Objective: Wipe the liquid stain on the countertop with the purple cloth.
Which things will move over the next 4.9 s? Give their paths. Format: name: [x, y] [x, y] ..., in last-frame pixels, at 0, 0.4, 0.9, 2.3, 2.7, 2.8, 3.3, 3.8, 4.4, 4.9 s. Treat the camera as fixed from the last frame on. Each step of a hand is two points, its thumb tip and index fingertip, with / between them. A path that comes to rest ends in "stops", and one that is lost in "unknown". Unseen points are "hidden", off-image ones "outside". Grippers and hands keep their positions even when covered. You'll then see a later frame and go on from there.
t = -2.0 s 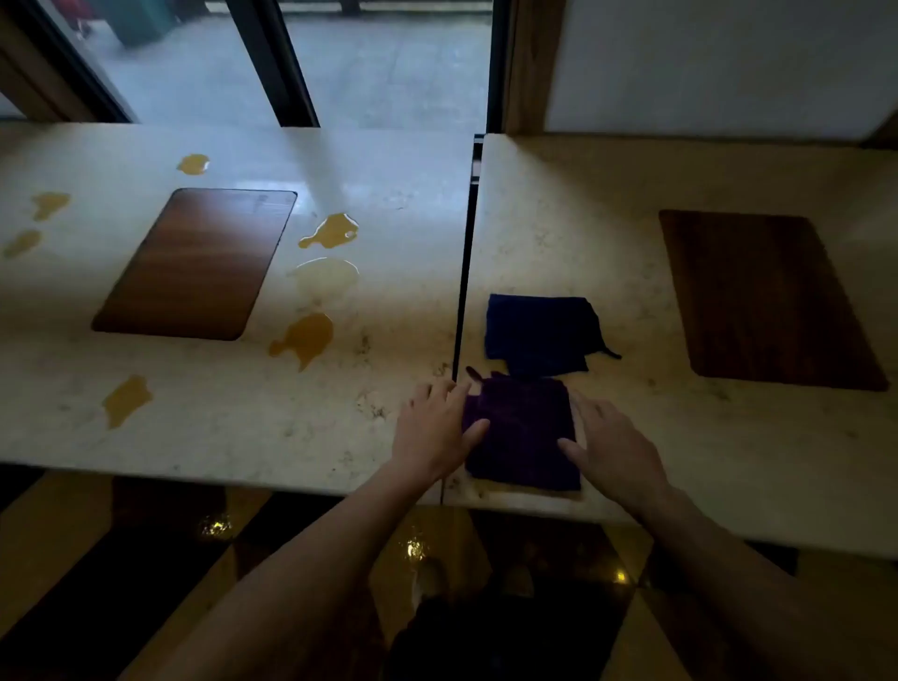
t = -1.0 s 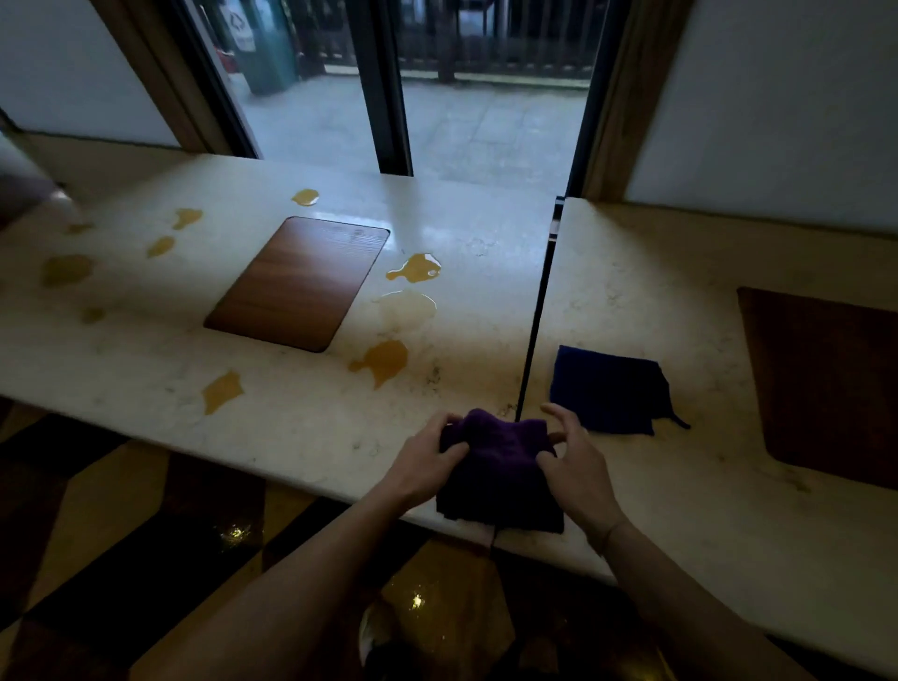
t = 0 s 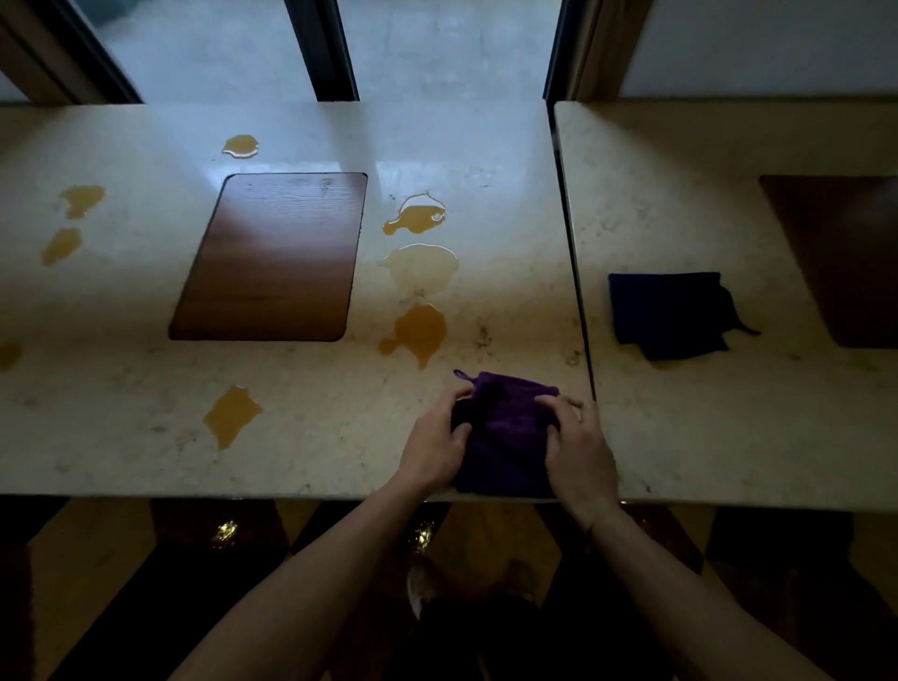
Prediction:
purple cloth: [505, 435] [503, 430] [500, 361] [455, 265] [440, 407] [411, 419] [403, 302] [420, 118] [385, 171] [421, 385]
left hand: [465, 421]/[477, 384] [382, 342]/[374, 320] [311, 275]/[294, 255] [313, 265]/[297, 243] [312, 267]/[298, 244] [311, 266]/[298, 243] [309, 271]/[300, 243] [314, 280]/[301, 248] [310, 272]/[298, 242] [284, 303]/[281, 271]
right hand: [553, 423]/[544, 395] [469, 450]/[485, 409] [465, 360]/[488, 324] [430, 278]/[445, 248] [404, 402]/[446, 370] [373, 419]/[416, 386] [366, 294]/[396, 264] [390, 122]/[407, 105] [358, 185]/[360, 159] [384, 402]/[402, 358]

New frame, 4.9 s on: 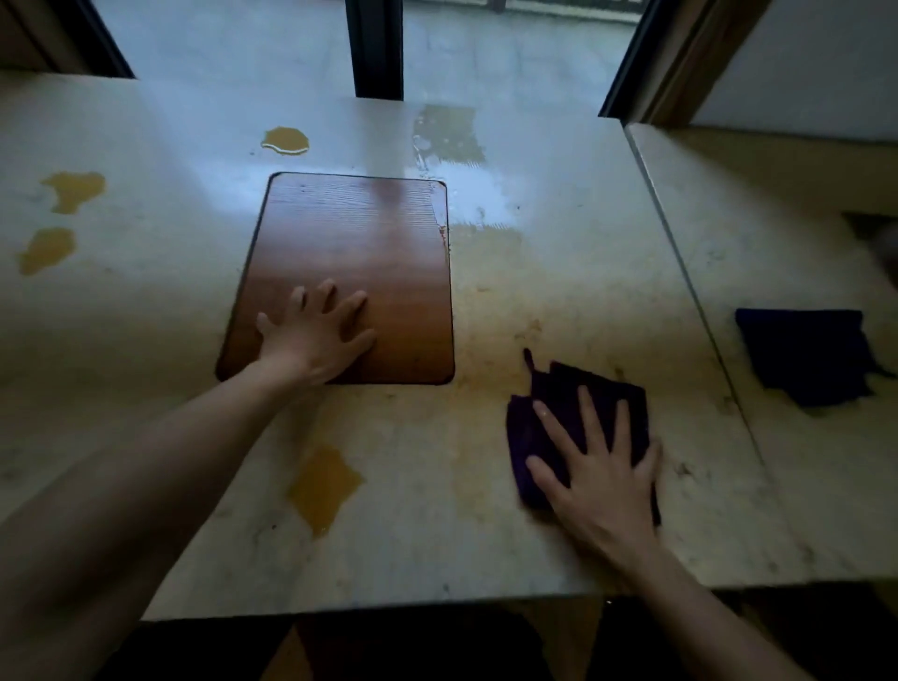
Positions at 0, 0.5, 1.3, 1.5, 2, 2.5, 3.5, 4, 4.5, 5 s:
purple cloth: [581, 444] [456, 484] [532, 160] [574, 132] [410, 188] [433, 563] [360, 266] [380, 122] [283, 152] [285, 422]
left hand: [370, 332]/[358, 292] [324, 331]/[325, 290] [314, 346]/[316, 298] [318, 337]/[315, 299] [316, 331]/[317, 286] [211, 409]/[219, 356] [161, 294]/[163, 253] [180, 307]/[176, 271] [169, 296]/[166, 254] [162, 291]/[164, 251]
right hand: [529, 465]/[542, 407] [387, 499]/[415, 434] [495, 154]/[510, 139] [538, 126]/[557, 118] [374, 208]/[372, 181] [370, 577]/[404, 506] [310, 248]/[336, 220] [333, 107]/[353, 97] [241, 157]/[236, 138] [229, 446]/[243, 391]

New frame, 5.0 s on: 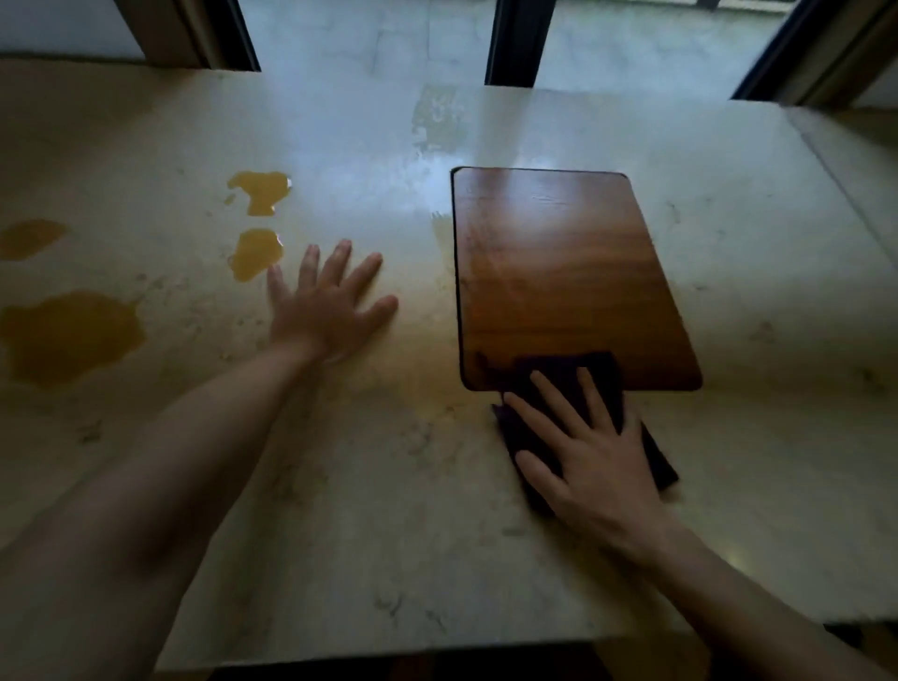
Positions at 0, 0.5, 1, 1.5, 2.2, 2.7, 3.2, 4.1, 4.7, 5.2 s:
purple cloth: [579, 435] [512, 525] [511, 193] [418, 103] [404, 341] [347, 554] [375, 283] [321, 135] [266, 505] [173, 511]
left hand: [392, 296]/[374, 252] [394, 295]/[376, 251] [395, 306]/[377, 263] [395, 305]/[374, 262] [288, 271]/[285, 249] [143, 242]/[146, 223] [167, 208]/[173, 169] [169, 211]/[171, 170] [147, 240]/[150, 207] [144, 247]/[149, 214]
right hand: [520, 462]/[514, 401] [437, 515]/[449, 449] [468, 164]/[478, 142] [382, 99]/[373, 86] [351, 362]/[347, 321] [282, 538]/[325, 478] [334, 244]/[356, 213] [278, 132]/[276, 112] [219, 476]/[260, 414] [130, 468]/[178, 406]

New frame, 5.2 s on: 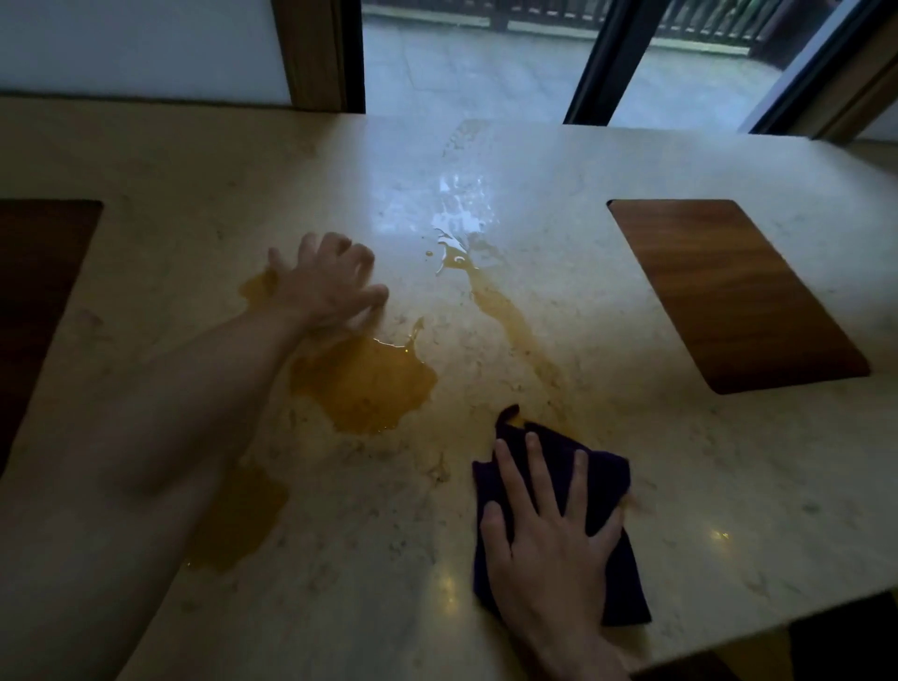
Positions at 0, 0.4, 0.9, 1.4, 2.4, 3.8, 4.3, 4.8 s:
purple cloth: [556, 531] [520, 351] [476, 161] [420, 172] [454, 584] [357, 169] [346, 393] [325, 676]
left hand: [386, 290]/[370, 258] [388, 285]/[377, 237] [388, 285]/[375, 229] [384, 284]/[375, 234] [387, 284]/[375, 239] [366, 263]/[359, 223] [169, 302]/[169, 269] [170, 306]/[168, 268]
right hand: [486, 499]/[500, 436] [471, 325]/[480, 287] [438, 146]/[444, 135] [382, 174]/[372, 155] [391, 516]/[434, 475] [318, 176]/[302, 158] [290, 408]/[278, 363] [278, 608]/[330, 540]

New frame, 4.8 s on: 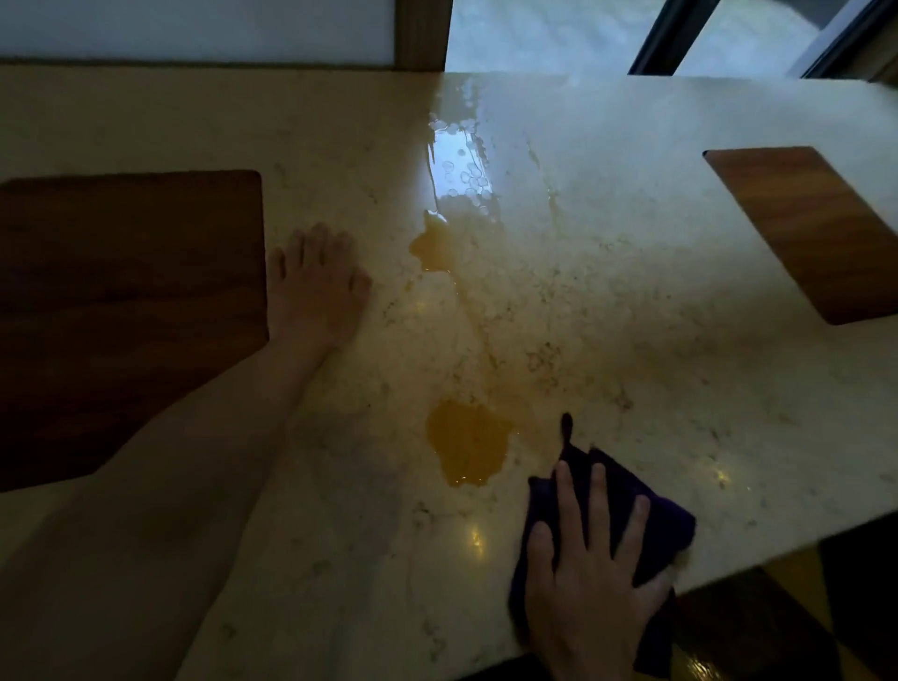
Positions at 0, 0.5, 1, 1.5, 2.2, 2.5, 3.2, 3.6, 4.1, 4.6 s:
purple cloth: [599, 559] [490, 379] [486, 163] [395, 123] [447, 489] [476, 637] [352, 335] [344, 130] [377, 161] [491, 554]
left hand: [357, 269]/[341, 234] [354, 267]/[341, 236] [358, 280]/[342, 246] [354, 280]/[341, 241] [322, 327]/[319, 293] [280, 306]/[275, 270] [224, 283]/[217, 242] [225, 286]/[217, 247] [225, 285]/[215, 246] [434, 605]/[430, 517]
right hand: [533, 515]/[564, 459] [442, 340]/[476, 299] [442, 134]/[457, 115] [355, 128]/[338, 106] [398, 532]/[363, 476] [402, 624]/[418, 538] [282, 313]/[286, 265] [296, 119]/[284, 100] [329, 164]/[307, 143] [427, 653]/[383, 583]

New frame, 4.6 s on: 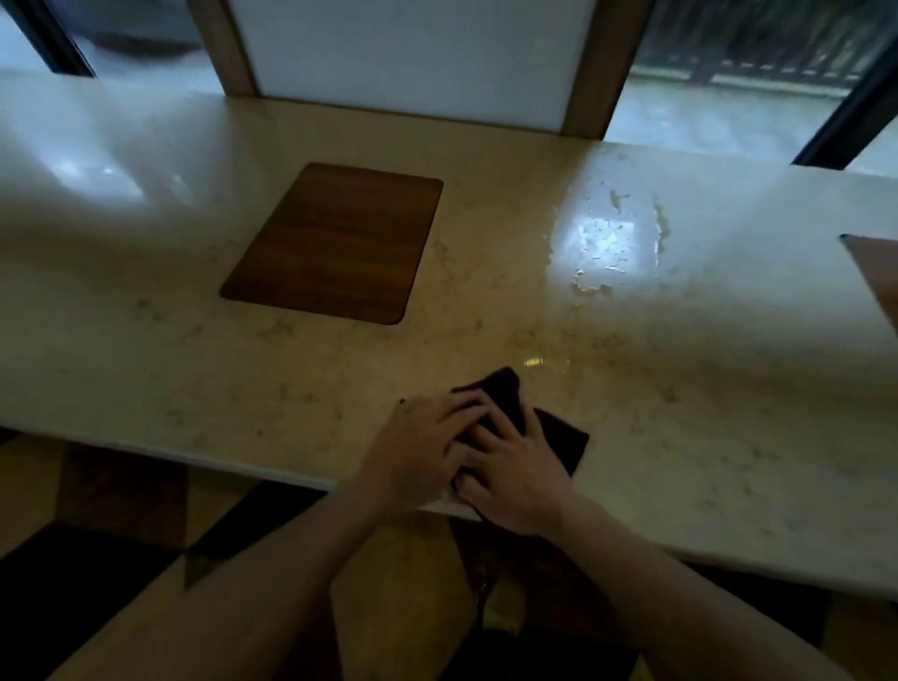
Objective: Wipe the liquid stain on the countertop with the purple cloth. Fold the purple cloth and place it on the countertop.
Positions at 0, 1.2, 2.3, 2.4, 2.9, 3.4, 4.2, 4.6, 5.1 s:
purple cloth: [516, 438] outside outside outside outside outside outside outside outside
left hand: [467, 441]/[482, 402] outside outside outside outside outside outside outside outside
right hand: [451, 473]/[437, 431] outside outside outside outside outside outside outside outside

